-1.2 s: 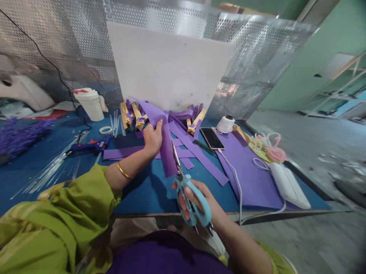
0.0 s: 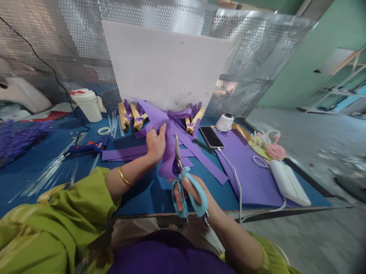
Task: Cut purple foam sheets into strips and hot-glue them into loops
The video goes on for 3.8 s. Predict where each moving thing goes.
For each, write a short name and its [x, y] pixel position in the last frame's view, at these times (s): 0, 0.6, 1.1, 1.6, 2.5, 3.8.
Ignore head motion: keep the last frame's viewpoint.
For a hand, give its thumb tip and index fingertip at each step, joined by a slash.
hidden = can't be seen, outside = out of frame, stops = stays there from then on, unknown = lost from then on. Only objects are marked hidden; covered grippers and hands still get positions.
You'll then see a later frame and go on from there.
light blue scissors: [182, 175] [182, 175] [184, 169] [185, 168] [190, 159] [193, 153]
wide purple foam strip: [168, 141] [167, 139] [171, 142] [173, 142] [176, 143] [178, 145]
left hand: [164, 124]/[164, 133] [164, 124]/[166, 127] [169, 127]/[172, 129] unknown
right hand: [181, 177]/[177, 190] [180, 175]/[176, 189] [182, 169]/[179, 187] [183, 168]/[180, 184] [190, 159]/[183, 176] [195, 150]/[187, 160]

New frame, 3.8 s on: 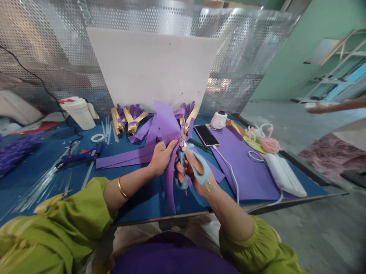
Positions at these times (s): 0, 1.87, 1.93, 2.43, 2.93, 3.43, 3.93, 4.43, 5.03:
light blue scissors: [186, 154] [178, 165] [178, 165] [179, 165] [178, 167] [178, 167] [180, 164] [183, 159] [185, 156]
wide purple foam strip: [171, 146] [166, 149] [166, 149] [166, 150] [165, 150] [165, 150] [168, 153] [169, 156] [170, 161]
left hand: [179, 139]/[176, 150] [162, 125]/[164, 138] [162, 125]/[165, 138] [161, 123]/[165, 138] [160, 123]/[163, 134] [161, 124]/[163, 135] [165, 126]/[167, 140] [171, 130]/[173, 144] [175, 133]/[177, 146]
right hand: [187, 150]/[180, 161] [174, 169]/[174, 181] [174, 170]/[175, 182] [177, 172]/[174, 184] [178, 174]/[176, 184] [176, 174]/[178, 185] [175, 170]/[179, 182] [180, 164]/[180, 177] [183, 160]/[182, 170]

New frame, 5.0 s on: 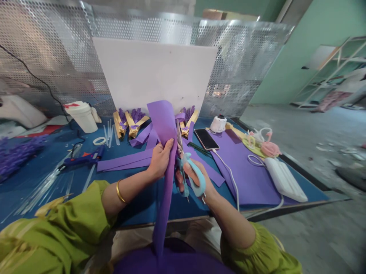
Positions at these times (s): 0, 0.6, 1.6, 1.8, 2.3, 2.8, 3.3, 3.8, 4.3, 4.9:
light blue scissors: [185, 160] [188, 157] [188, 158] [183, 161] [181, 166] [179, 164] [182, 161] [184, 163] [188, 158] [189, 156]
wide purple foam strip: [170, 164] [170, 167] [164, 176] [163, 178] [162, 176] [161, 179] [163, 182] [164, 186] [170, 188] [171, 191]
right hand: [182, 163]/[182, 174] [187, 158]/[186, 170] [193, 160]/[180, 169] [187, 165]/[176, 172] [179, 171]/[179, 181] [180, 168]/[176, 175] [183, 164]/[178, 173] [180, 167]/[183, 177] [186, 161]/[186, 172] [185, 160]/[188, 166]

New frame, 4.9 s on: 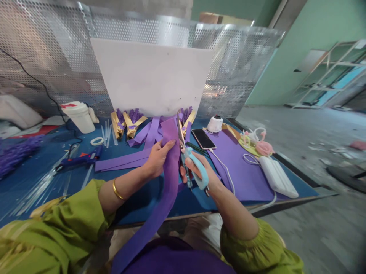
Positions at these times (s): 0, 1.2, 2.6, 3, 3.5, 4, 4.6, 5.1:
light blue scissors: [186, 154] [183, 157] [233, 159] [233, 161] stops
wide purple foam strip: [169, 189] [172, 190] [148, 149] [150, 149] [143, 139] [145, 148] [145, 138] [144, 143]
left hand: [179, 141]/[176, 144] [170, 132]/[172, 140] [121, 117]/[126, 118] [123, 125]/[121, 124] [112, 121]/[112, 116] [116, 138]/[117, 135] [131, 135]/[131, 131] [129, 132]/[129, 131]
right hand: [183, 158]/[185, 165] [184, 160]/[182, 171] [235, 161]/[243, 163] [220, 159]/[223, 157] [180, 164]/[180, 159] [177, 165]/[178, 155] [153, 173]/[150, 153] [146, 161]/[148, 166]

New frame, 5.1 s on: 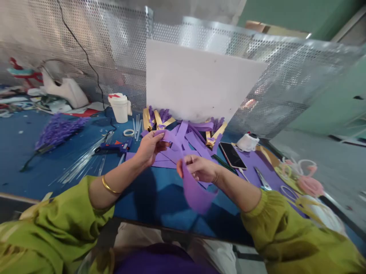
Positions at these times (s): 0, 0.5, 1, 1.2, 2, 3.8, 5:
wide purple foam strip: [173, 146] [178, 160] [183, 163] [185, 161] [170, 134] [192, 124] [192, 124]
purple foam strip: [196, 195] [215, 105] [208, 123] [206, 131] [206, 131] hidden hidden
long purple foam strip: [221, 165] [221, 165] [221, 165] [237, 174] [271, 129] hidden hidden
pair of purple foam strips: [160, 161] [160, 161] [160, 161] [150, 159] [175, 172] hidden hidden
narrow purple foam strip: hidden hidden hidden hidden [200, 165] [192, 158] [196, 180]
left hand: [165, 134]/[164, 132] [168, 150]/[168, 142] [179, 167]/[177, 151] [176, 161]/[179, 151] [178, 141]/[179, 141] [172, 149]/[172, 142] [166, 159]/[169, 159]
right hand: [183, 169]/[181, 173] [218, 104]/[216, 105] [201, 133]/[205, 135] [202, 143]/[207, 144] [244, 132]/[228, 135] unknown

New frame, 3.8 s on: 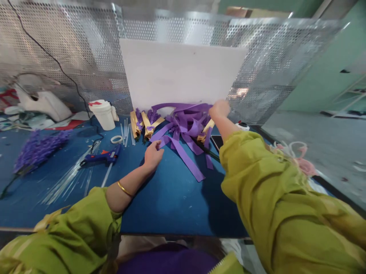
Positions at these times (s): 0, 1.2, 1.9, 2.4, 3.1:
narrow purple foam strip: [184, 156] [186, 179] [176, 176] [179, 175] [183, 176]
blue hot glue gun: [101, 158] [101, 158] [101, 158] [104, 155] [105, 146]
left hand: [162, 149]/[162, 142] [153, 162]/[157, 161] [124, 175]/[121, 174] [90, 162]/[93, 158] [99, 153]/[100, 148]

